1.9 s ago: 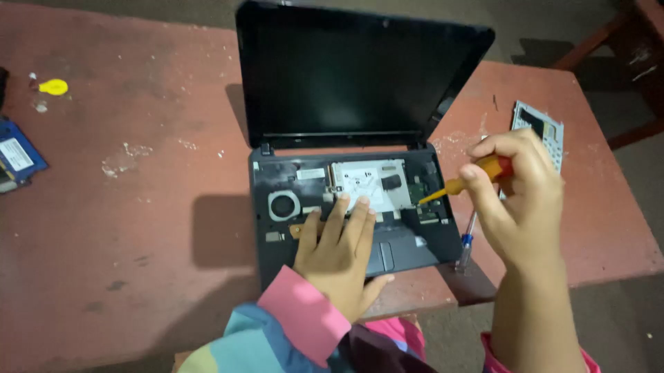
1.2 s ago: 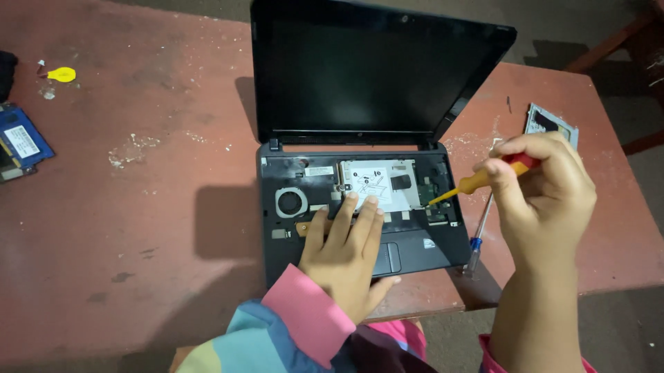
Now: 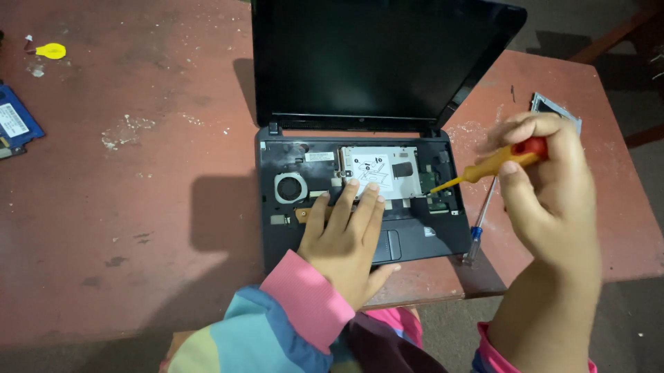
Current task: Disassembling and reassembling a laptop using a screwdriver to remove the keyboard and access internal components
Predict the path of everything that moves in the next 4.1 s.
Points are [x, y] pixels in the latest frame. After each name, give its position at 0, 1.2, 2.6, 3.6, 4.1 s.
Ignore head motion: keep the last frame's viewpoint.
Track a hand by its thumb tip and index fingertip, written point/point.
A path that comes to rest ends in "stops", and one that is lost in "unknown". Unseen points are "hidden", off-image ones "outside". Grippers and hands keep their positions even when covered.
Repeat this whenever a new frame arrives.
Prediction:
yellow and red screwdriver: [486, 169] [484, 171] [479, 173] [407, 143] [392, 145]
right hand: [514, 162]/[512, 143] [519, 159]/[503, 124] [489, 171]/[503, 144] [426, 123]/[450, 103] [405, 124]/[425, 109]

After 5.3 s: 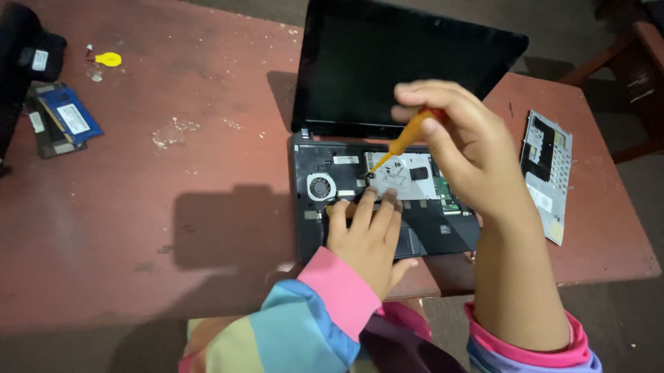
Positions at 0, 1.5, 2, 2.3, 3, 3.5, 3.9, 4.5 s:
yellow and red screwdriver: [405, 140] [418, 126] [420, 123] [415, 115] [411, 128] [413, 135] [553, 166] [595, 213]
left hand: [416, 262]/[395, 203] [411, 261]/[398, 202] [412, 263]/[400, 201] [405, 269]/[397, 197] [412, 263]/[397, 199] [413, 260]/[400, 201] [407, 263]/[403, 207] [418, 259]/[410, 205]
right hand: [425, 118]/[401, 99] [434, 103]/[418, 91] [424, 121]/[408, 79] [436, 111]/[411, 96] [402, 128]/[411, 107] [409, 129]/[415, 106] [558, 173]/[585, 182] [527, 217]/[548, 184]

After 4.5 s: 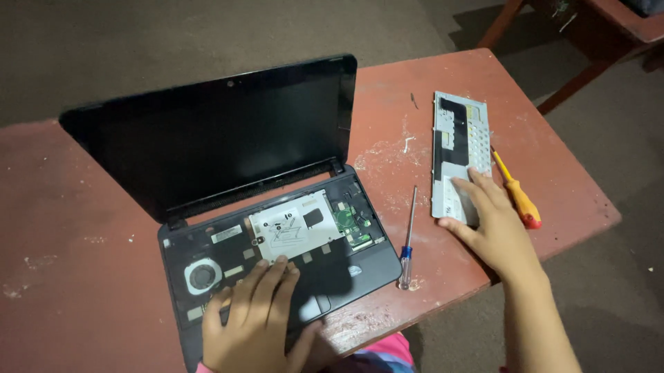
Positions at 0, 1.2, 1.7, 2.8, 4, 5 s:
black laptop keyboard with silver back: [463, 161] [268, 215] [277, 212] [292, 213] [65, 227] [58, 284]
left hand: [319, 323]/[293, 269] outside/[210, 257] [247, 318]/[231, 226] [251, 311]/[244, 227] [128, 370]/[70, 240] outside/[7, 328]
right hand: [442, 223]/[455, 180] [343, 302]/[333, 273] [370, 253]/[360, 248] [353, 234]/[352, 228] [377, 177]/[381, 155] [383, 163]/[383, 154]

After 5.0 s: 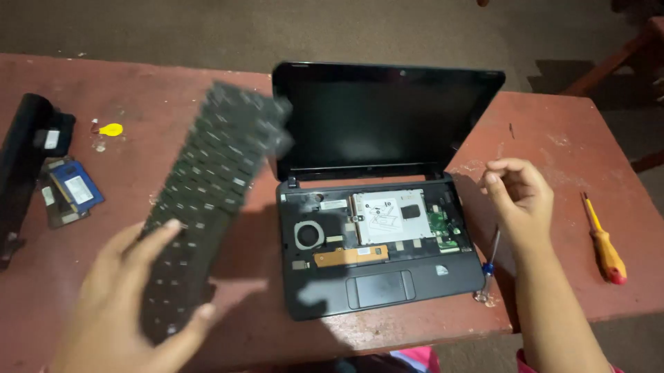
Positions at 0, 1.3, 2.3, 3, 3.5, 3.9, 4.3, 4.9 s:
black laptop keyboard with silver back: [207, 202] [190, 266] stops
yellow coin cell battery with wire: [111, 130] hidden [455, 278] [476, 209] hidden hidden hidden hidden
left hand: [205, 313]/[174, 225] [122, 169]/[124, 140] [426, 295]/[435, 297] [438, 265]/[429, 230] [432, 264]/[416, 237] stops
right hand: [489, 175]/[491, 166] [481, 181]/[480, 177] [447, 290]/[453, 282] [464, 229]/[462, 228] [449, 228]/[457, 231] [450, 227]/[459, 233] [448, 228]/[450, 231] [449, 230]/[445, 225]

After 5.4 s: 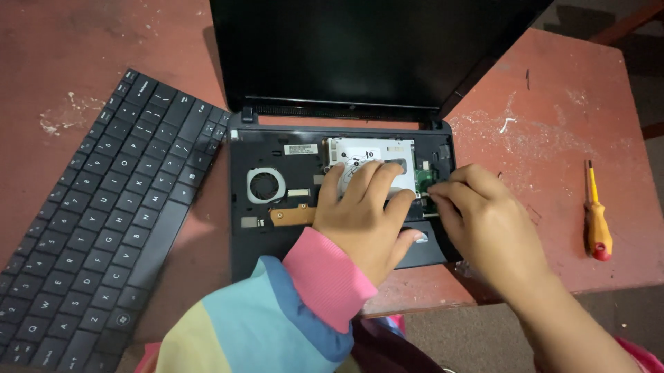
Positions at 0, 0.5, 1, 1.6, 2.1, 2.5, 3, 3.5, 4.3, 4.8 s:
black laptop keyboard with silver back: [116, 216] [116, 216] [116, 216] [116, 216] [116, 216] [116, 216] [116, 216] [119, 204] [313, 172] [400, 151]
yellow coin cell battery with wire: hidden [451, 193] [455, 187] [443, 175] [433, 175] [424, 182] [418, 183] [416, 182] [432, 189] hidden
left hand: [417, 232]/[399, 204] [417, 231]/[400, 202] [415, 212]/[424, 195] [420, 210]/[434, 192] [392, 220]/[400, 199] [370, 241]/[367, 218] [237, 242]/[217, 209] [144, 242]/[116, 219] [269, 311]/[237, 195] [359, 237]/[372, 155]
right hand: [440, 197]/[435, 188] [436, 195]/[433, 191] [450, 198]/[444, 180] [439, 175]/[434, 163] [430, 177]/[429, 171] [423, 182]/[421, 177] [427, 191]/[420, 176] [425, 186]/[425, 185] [489, 230]/[489, 186] [407, 210]/[415, 193]

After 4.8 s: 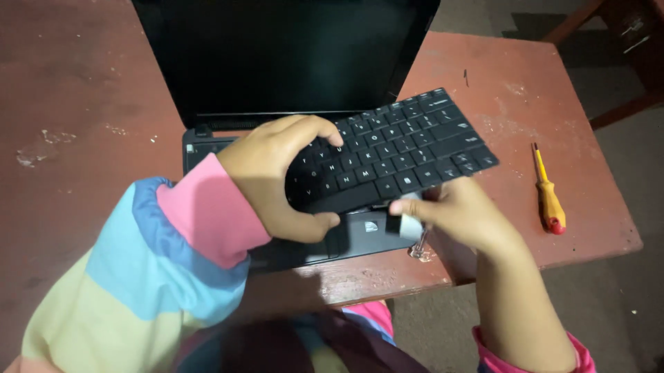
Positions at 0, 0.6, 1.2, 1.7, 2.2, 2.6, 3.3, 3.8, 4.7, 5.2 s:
black laptop keyboard with silver back: [379, 155] [372, 157] [378, 157] [380, 158] [380, 158] [380, 158] [380, 164] [327, 180] [323, 187] [325, 188]
left hand: [330, 222]/[336, 149] [340, 216]/[340, 147] [340, 217]/[337, 143] [338, 218]/[336, 143] [338, 216]/[337, 142] [338, 219]/[336, 144] [338, 223]/[336, 147] [321, 238]/[340, 170] [318, 220]/[259, 142] [343, 216]/[332, 148]
right hand: [392, 210]/[399, 195] [429, 205]/[415, 210] [438, 212]/[432, 221] [436, 213]/[435, 219] [432, 215]/[435, 221] [431, 213]/[429, 219] [423, 222]/[434, 200] [447, 202]/[448, 127] [417, 196]/[424, 140] [355, 208]/[341, 150]

